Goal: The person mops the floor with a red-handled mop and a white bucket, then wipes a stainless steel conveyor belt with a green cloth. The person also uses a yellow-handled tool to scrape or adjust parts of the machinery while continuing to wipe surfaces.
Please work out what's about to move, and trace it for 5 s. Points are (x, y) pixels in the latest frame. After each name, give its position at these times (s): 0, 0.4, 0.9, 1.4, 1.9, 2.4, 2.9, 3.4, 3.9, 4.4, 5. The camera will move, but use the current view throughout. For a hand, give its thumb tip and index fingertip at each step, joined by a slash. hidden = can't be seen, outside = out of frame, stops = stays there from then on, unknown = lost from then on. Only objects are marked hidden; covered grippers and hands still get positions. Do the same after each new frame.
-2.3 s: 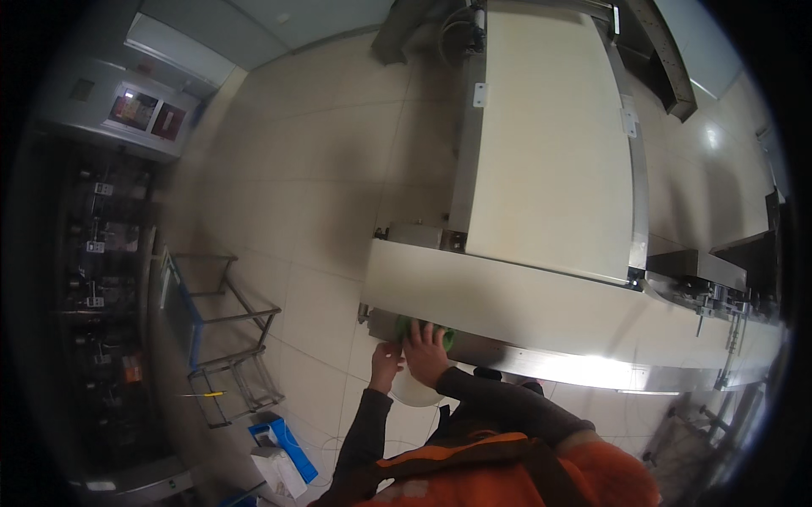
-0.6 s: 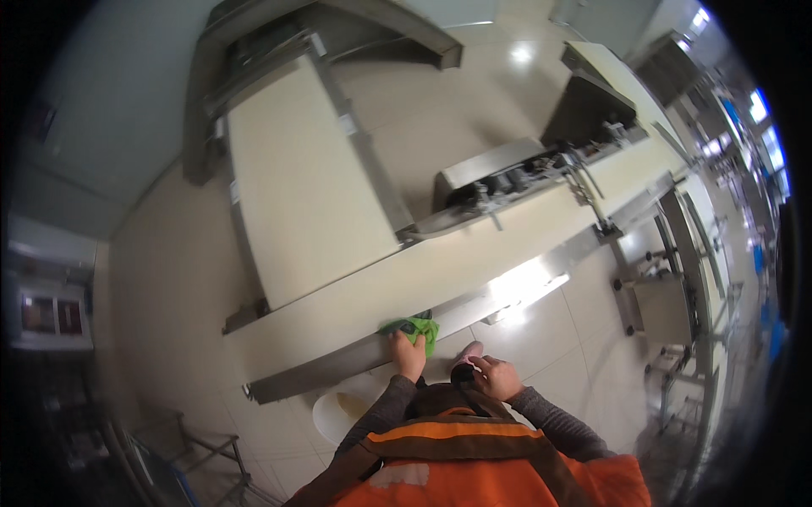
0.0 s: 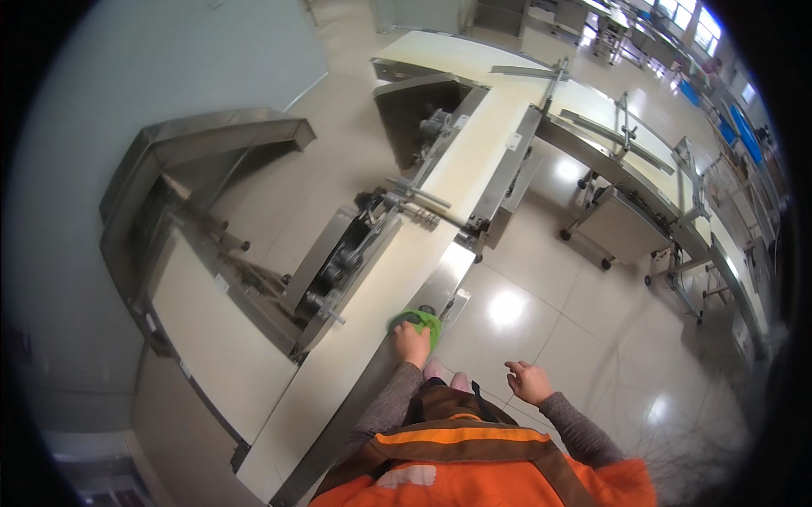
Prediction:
green and dark gray cloth: (417, 323) (461, 266) (523, 250) (571, 246) (537, 208) (466, 195) (488, 125) (459, 148) (481, 140) (462, 118) (435, 85)
left hand: (427, 328)/(411, 325) (472, 273)/(457, 268) (514, 252)/(516, 234) (553, 224)/(565, 224) (522, 202)/(524, 201) (469, 319)/(446, 264) (571, 169)/(509, 147) (636, 49)/(607, 69) (494, 151)/(482, 140) (487, 164)/(464, 144) (494, 152)/(470, 136)
right hand: (511, 377)/(509, 367) (523, 378)/(524, 367) (560, 345)/(560, 333) (602, 240)/(591, 227) (548, 209)/(539, 204) (482, 218)/(469, 188) (495, 129)/(490, 119) (461, 153)/(459, 154) (488, 149)/(482, 147) (469, 118)/(459, 117) (448, 88)/(432, 83)

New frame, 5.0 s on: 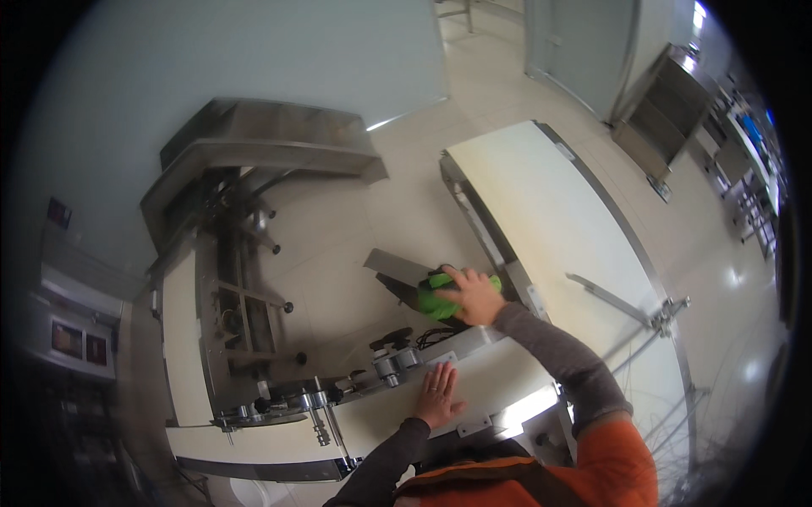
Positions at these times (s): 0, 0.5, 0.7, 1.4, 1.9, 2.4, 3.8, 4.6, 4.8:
green and dark gray cloth: (447, 293) (366, 271) (362, 266) (246, 360) (222, 400) (251, 388) (468, 417) (475, 415) (496, 401)
left hand: (464, 402)/(454, 370) (472, 402)/(457, 369) (472, 403)/(459, 368) (421, 442)/(417, 429) outside/(355, 506) (322, 493)/(327, 493) (392, 441)/(393, 441) (414, 434)/(415, 431) (409, 438)/(409, 436)
right hand: (464, 305)/(444, 288) (374, 282)/(358, 267) (367, 274)/(356, 259) (261, 357)/(238, 356) (223, 400)/(210, 398) (259, 382)/(246, 383) (464, 438)/(460, 432) (493, 415)/(490, 398) (509, 410)/(526, 389)

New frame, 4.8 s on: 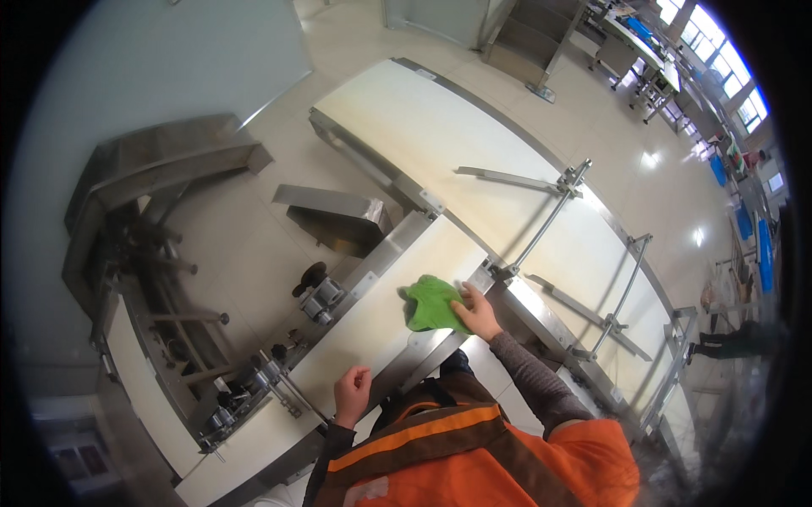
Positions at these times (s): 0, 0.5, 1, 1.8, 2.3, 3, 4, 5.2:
green and dark gray cloth: (434, 305) (428, 285) (449, 235) (471, 212) (438, 196) (431, 196) (358, 130) (412, 74)
left hand: (368, 372)/(368, 371) (369, 368)/(368, 368) (383, 348)/(380, 342) (420, 226)/(408, 214) (425, 225)/(409, 208) (424, 223)/(410, 221) (430, 226)/(420, 228) (430, 230)/(420, 226)
right hand: (450, 308)/(458, 285) (434, 304)/(421, 281) (450, 253)/(446, 234) (478, 232)/(458, 216) (440, 209)/(425, 200) (439, 213)/(422, 203) (356, 138)/(343, 124) (405, 76)/(406, 71)

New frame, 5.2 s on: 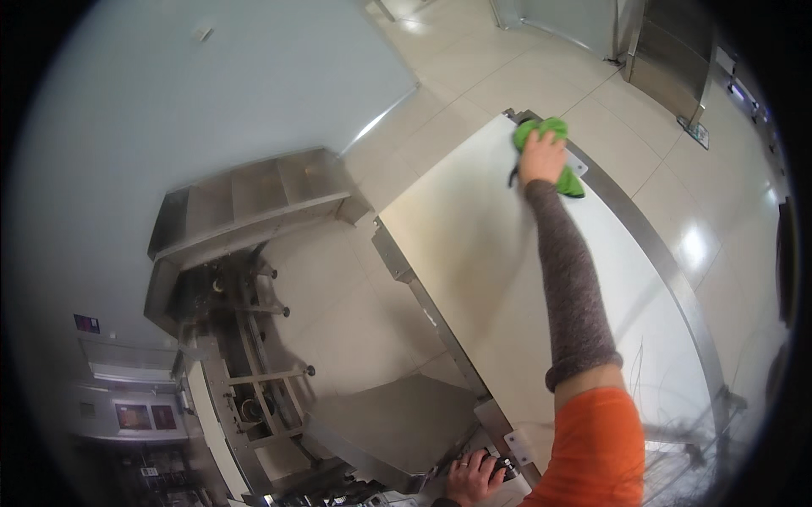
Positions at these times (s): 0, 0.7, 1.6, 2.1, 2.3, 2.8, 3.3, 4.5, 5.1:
green and dark gray cloth: (543, 146) (538, 145) (473, 291) (483, 229) (490, 306) (542, 326) (475, 254) (685, 328) (598, 182)
left hand: (504, 468)/(495, 459) (500, 470)/(490, 462) (500, 463)/(489, 459) (502, 465)/(492, 457) (501, 462)/(491, 456) (504, 460)/(491, 457) (503, 465)/(492, 460) (490, 458)/(484, 451) (490, 467)/(484, 457)
right hand: (530, 150)/(532, 140) (541, 153)/(537, 143) (480, 295)/(459, 287) (488, 246)/(474, 231) (495, 329)/(477, 308) (577, 329)/(588, 270) (446, 289)/(438, 260) (672, 357)/(681, 333) (577, 187)/(580, 165)

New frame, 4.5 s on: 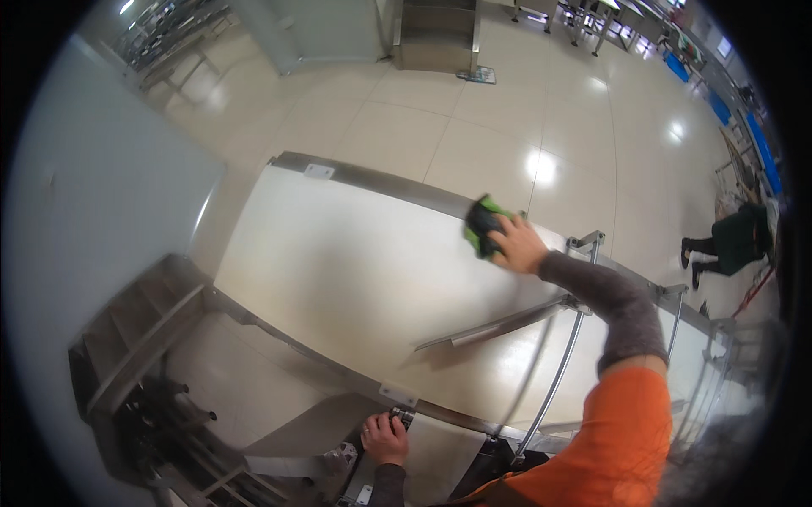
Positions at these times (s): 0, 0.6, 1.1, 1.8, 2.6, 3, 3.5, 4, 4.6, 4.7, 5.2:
green and dark gray cloth: (488, 228) (356, 172) (385, 211) (351, 324) (500, 423) (542, 400) (555, 379) (467, 370) (507, 342) (526, 335) (627, 314)
left hand: (397, 419)/(389, 417) (403, 426)/(393, 421) (404, 418)/(395, 417) (401, 414)/(392, 415) (397, 404)/(390, 408) (395, 404)/(390, 407) (391, 409)/(385, 411) (387, 413)/(381, 414) (377, 414)/(373, 413) (376, 413)/(371, 412) (380, 406)/(375, 408)
right hand: (493, 256)/(487, 235) (341, 186)/(336, 168) (412, 235)/(381, 228) (362, 354)/(338, 354) (514, 427)/(511, 423) (565, 397)/(548, 381) (566, 406)/(547, 403) (472, 397)/(453, 391) (505, 356)/(500, 344) (522, 350)/(518, 336) (615, 332)/(626, 316)

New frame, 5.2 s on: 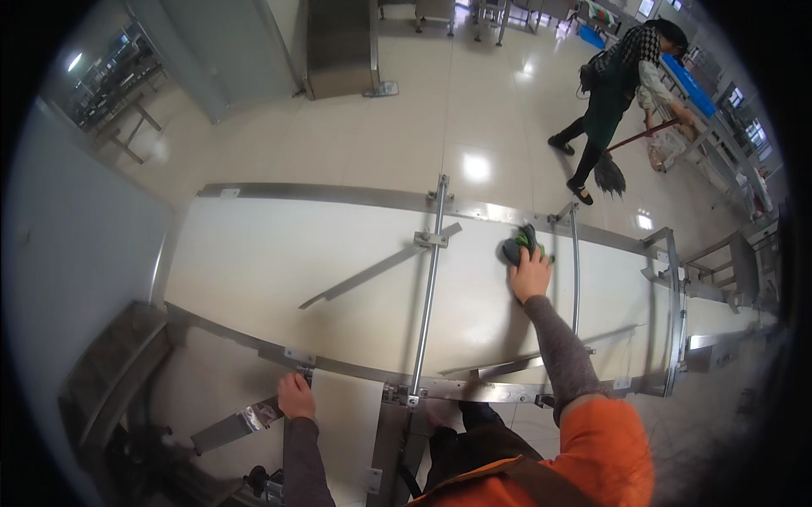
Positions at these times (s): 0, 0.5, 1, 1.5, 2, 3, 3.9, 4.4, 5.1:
green and dark gray cloth: (520, 248) (463, 324) (492, 232) (466, 216) (488, 210) (475, 169) (385, 223) (420, 192) (411, 317)
left hand: (298, 375)/(296, 380) (296, 372)/(288, 368) (420, 317)/(404, 318) (419, 321)/(405, 328) (422, 321)/(409, 330) (432, 323)/(420, 330) (429, 324)/(419, 328) (430, 317)/(421, 323) (400, 380)/(365, 360)
right hand: (513, 269)/(520, 252) (459, 326)/(454, 313) (502, 222)/(511, 203) (461, 232)/(453, 202) (495, 221)/(488, 200) (472, 167)/(466, 153) (419, 222)/(405, 227) (449, 185)/(426, 175) (421, 280)/(421, 276)

